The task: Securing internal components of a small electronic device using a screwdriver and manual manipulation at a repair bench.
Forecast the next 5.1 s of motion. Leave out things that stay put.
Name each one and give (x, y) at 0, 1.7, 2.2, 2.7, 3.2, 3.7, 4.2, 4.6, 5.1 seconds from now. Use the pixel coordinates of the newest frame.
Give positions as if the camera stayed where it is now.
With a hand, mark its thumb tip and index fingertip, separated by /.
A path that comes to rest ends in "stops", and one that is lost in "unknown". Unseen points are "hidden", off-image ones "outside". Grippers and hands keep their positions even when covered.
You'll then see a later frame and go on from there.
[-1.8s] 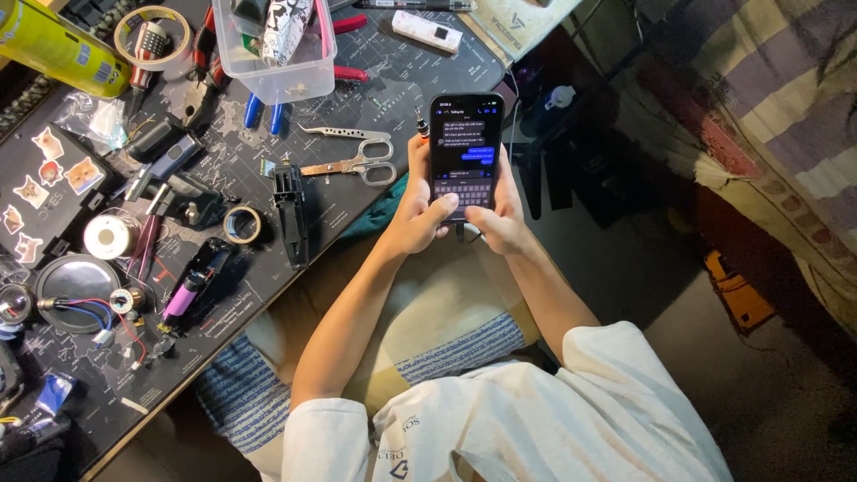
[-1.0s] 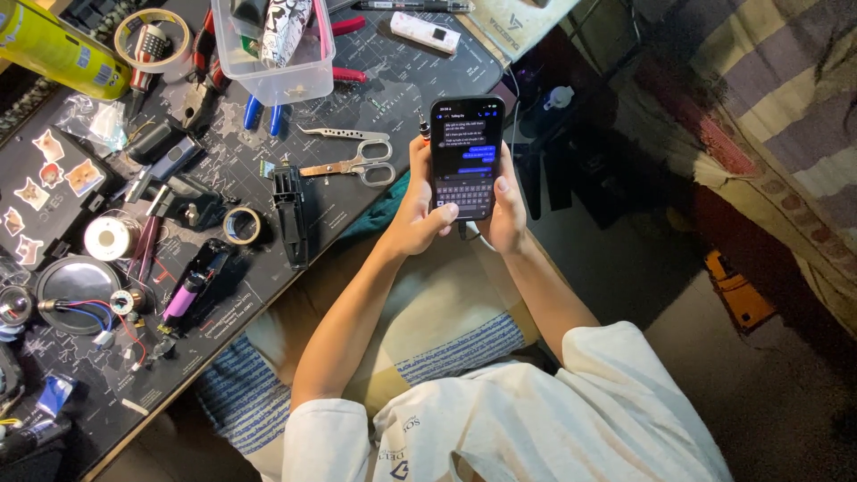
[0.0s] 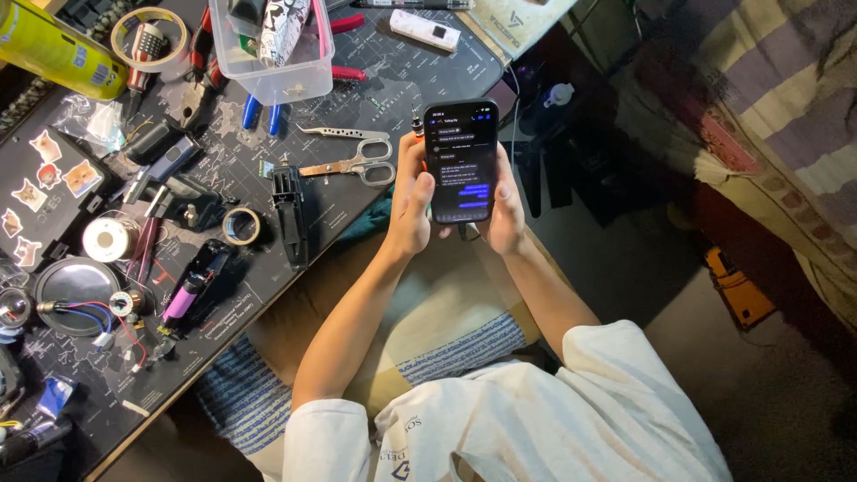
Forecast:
black smartphone: (461, 162) (790, 92) hidden hidden hidden hidden hidden hidden hidden
orange and black screwdriver: (418, 130) (453, 162) (412, 269) (303, 317) (283, 331) (397, 116) (400, 21) outside outside
left hand: (425, 175)/(447, 144) (458, 186)/(475, 179) (415, 286)/(440, 273) (324, 316)/(288, 295) (266, 381)/(239, 372) (93, 453)/(119, 420) (42, 353)/(30, 336) (105, 245)/(73, 224) (223, 153)/(194, 110)
right hand: (501, 192)/(475, 131) (814, 101)/(792, 72) unknown

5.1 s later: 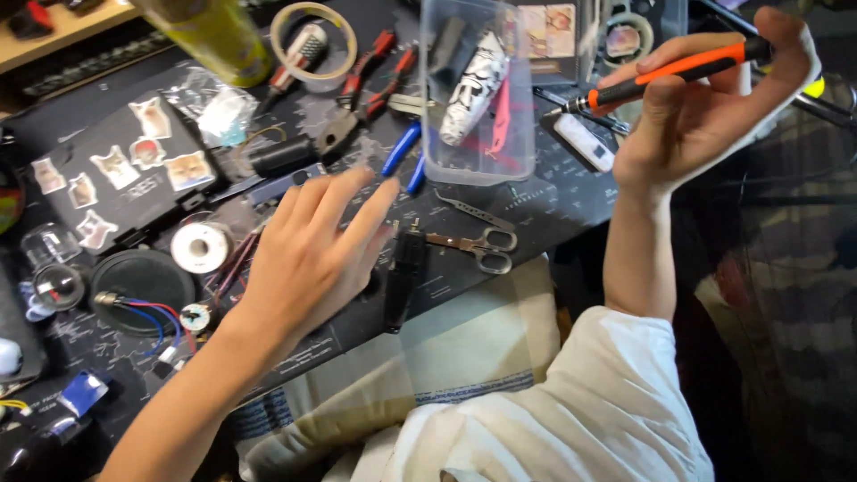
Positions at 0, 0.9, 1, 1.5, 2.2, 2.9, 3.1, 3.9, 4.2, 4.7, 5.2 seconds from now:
orange and black screwdriver: (672, 74) (556, 207) (512, 218) (446, 245) (356, 272) (331, 296) (325, 304) (456, 242) (481, 259) (500, 222) (501, 215)
black device body with pink battery: (281, 323) (281, 323) (281, 323) (281, 323) (281, 323) (297, 336) (279, 345) (306, 335) (308, 331) (309, 339) (309, 339)
black casing half with circuit board: (404, 277) (404, 277) (404, 277) (404, 277) (404, 277) (404, 277) (404, 277) (407, 278) (424, 286) (459, 272) (462, 266)
left hand: (387, 221)/(390, 184) (243, 338)/(226, 315) (280, 339)/(247, 315) (275, 349)/(218, 324) (247, 392)/(175, 374) (227, 371)/(217, 368) (267, 384)/(260, 357) (307, 344)/(290, 320) (306, 340)/(290, 316) (349, 336)/(333, 307) (397, 222)/(398, 243)
right hand: (668, 82)/(755, 24) (563, 215)/(579, 199) (505, 218)/(519, 208) (442, 249)/(469, 217) (345, 312)/(310, 289) (322, 338)/(301, 309) (316, 347)/(297, 314) (439, 261)/(414, 240) (453, 258)/(433, 257) (449, 261)/(455, 243) (449, 252)/(457, 230)

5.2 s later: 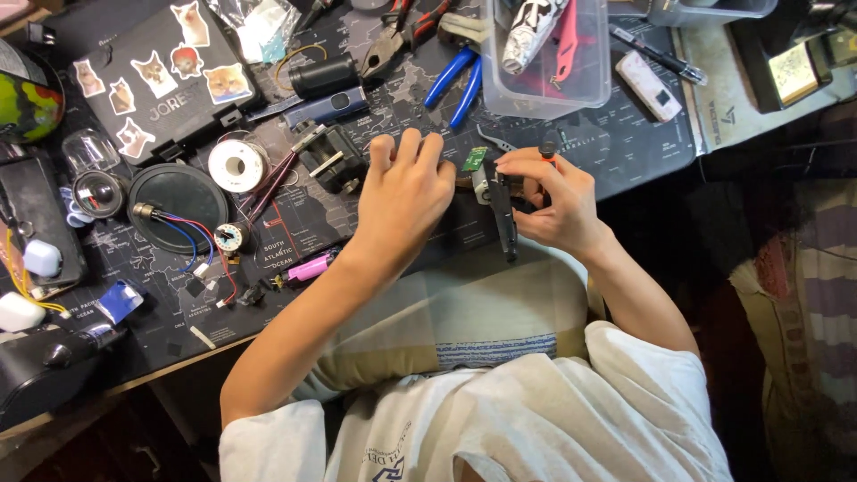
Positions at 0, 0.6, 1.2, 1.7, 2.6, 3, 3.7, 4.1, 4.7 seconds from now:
orange and black screwdriver: (548, 154) (521, 153) (411, 198) (365, 181) (359, 210) (350, 224) (329, 235) (321, 228) (336, 228)
black casing half with circuit board: (499, 208) (452, 198) hidden hidden hidden hidden (467, 159) stops
left hand: (435, 156)/(434, 179) (337, 269)/(333, 279) (283, 273)/(282, 274) (324, 267)/(310, 273) (323, 240)/(311, 256) (323, 236)/(316, 251) (319, 234)/(310, 252) (324, 229)/(306, 242) (323, 285)/(297, 271)
right hand: (487, 192)/(498, 168) (495, 176)/(487, 157) (362, 208)/(442, 139) (311, 226)/(427, 103) (325, 237)/(403, 157) (325, 248)/(375, 183) (319, 246)/(327, 207) (312, 238)/(324, 187) (338, 245)/(353, 214)

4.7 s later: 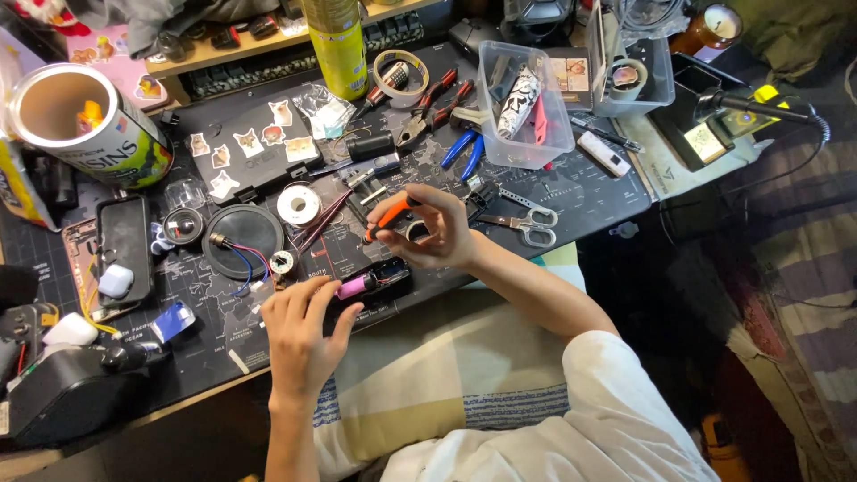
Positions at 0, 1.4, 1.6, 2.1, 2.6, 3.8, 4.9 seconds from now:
orange and black screwdriver: (391, 213) (395, 260) (396, 260) (397, 262) (375, 256) (341, 253) (328, 267)
black device body with pink battery: (364, 283) (342, 276) (341, 277) (339, 278) (338, 275) (337, 274) (333, 288)
left hand: (359, 299)/(339, 285) (332, 281)/(346, 282) (331, 282)/(345, 283) (329, 283)/(342, 285) (333, 278)/(338, 279) (334, 278)/(335, 276) (325, 287)/(339, 285)
right hand: (386, 240)/(410, 188) (427, 260)/(386, 264) (429, 259)/(388, 265) (427, 261)/(389, 265) (388, 258)/(373, 252) (349, 274)/(337, 272) (355, 258)/(315, 255)

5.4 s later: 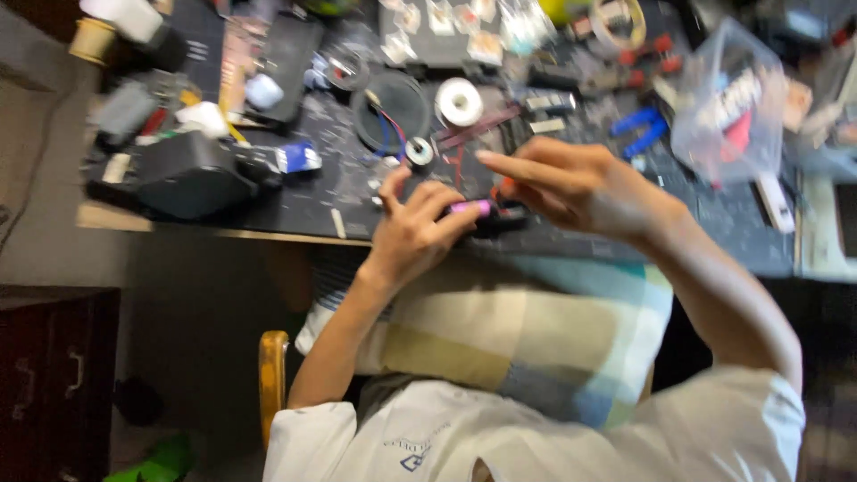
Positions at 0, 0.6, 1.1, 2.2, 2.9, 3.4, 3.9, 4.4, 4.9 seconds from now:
orange and black screwdriver: (501, 190) (494, 208) (504, 197) (520, 214) (518, 211) (521, 215) (523, 210) (522, 202) (514, 199)
black device body with pink battery: (473, 212) (469, 214) (473, 205) (472, 201) (471, 201) (472, 198) (466, 194) (465, 188) (464, 187)
left hand: (478, 217)/(479, 209) (462, 206)/(477, 213) (466, 202)/(476, 211) (471, 202)/(478, 206) (471, 202)/(476, 206) (468, 199)/(476, 203) (471, 197)/(472, 198) (460, 198)/(470, 195) (458, 201)/(471, 194)
right hand: (507, 182)/(481, 158) (525, 195)/(527, 215) (522, 200)/(525, 212) (540, 200)/(529, 201) (540, 205)/(532, 207) (534, 212)/(533, 211) (534, 211)/(532, 209) (537, 208)/(530, 201) (523, 208)/(528, 194)

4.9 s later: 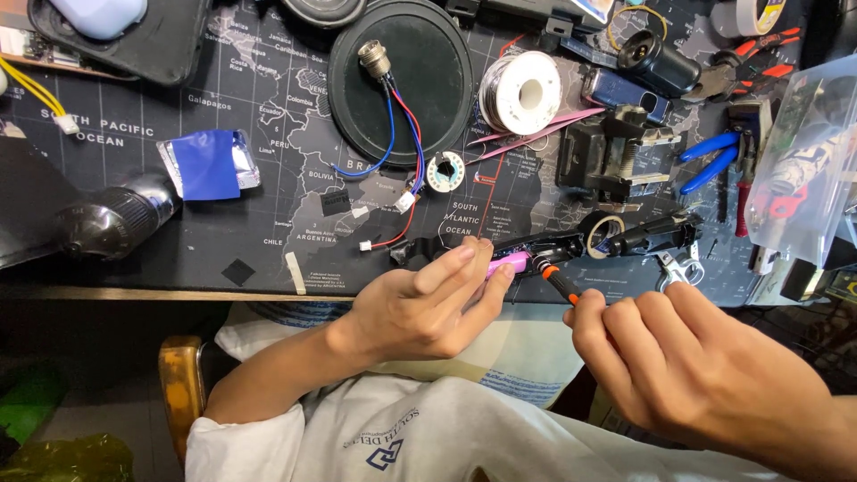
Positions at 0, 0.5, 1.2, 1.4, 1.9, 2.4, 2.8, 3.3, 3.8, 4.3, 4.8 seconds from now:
left hand: (494, 286)/(508, 267) (492, 282)/(508, 265) (490, 268)/(510, 263) (492, 275)/(509, 265) (488, 270)/(509, 263) (486, 268)/(511, 263) (489, 268)/(511, 263) (491, 275)/(509, 267) (489, 270)/(512, 265) (494, 275)/(512, 267) (494, 277)/(512, 266)
right hand: (585, 318)/(593, 295) (587, 322)/(585, 293) (587, 319)/(588, 296) (566, 325)/(601, 293) (585, 311)/(599, 295) (581, 303)/(622, 321) (563, 320)/(616, 297) (593, 305)/(599, 288) (574, 306)/(620, 317) (602, 300)/(605, 296) (579, 301)/(611, 312)

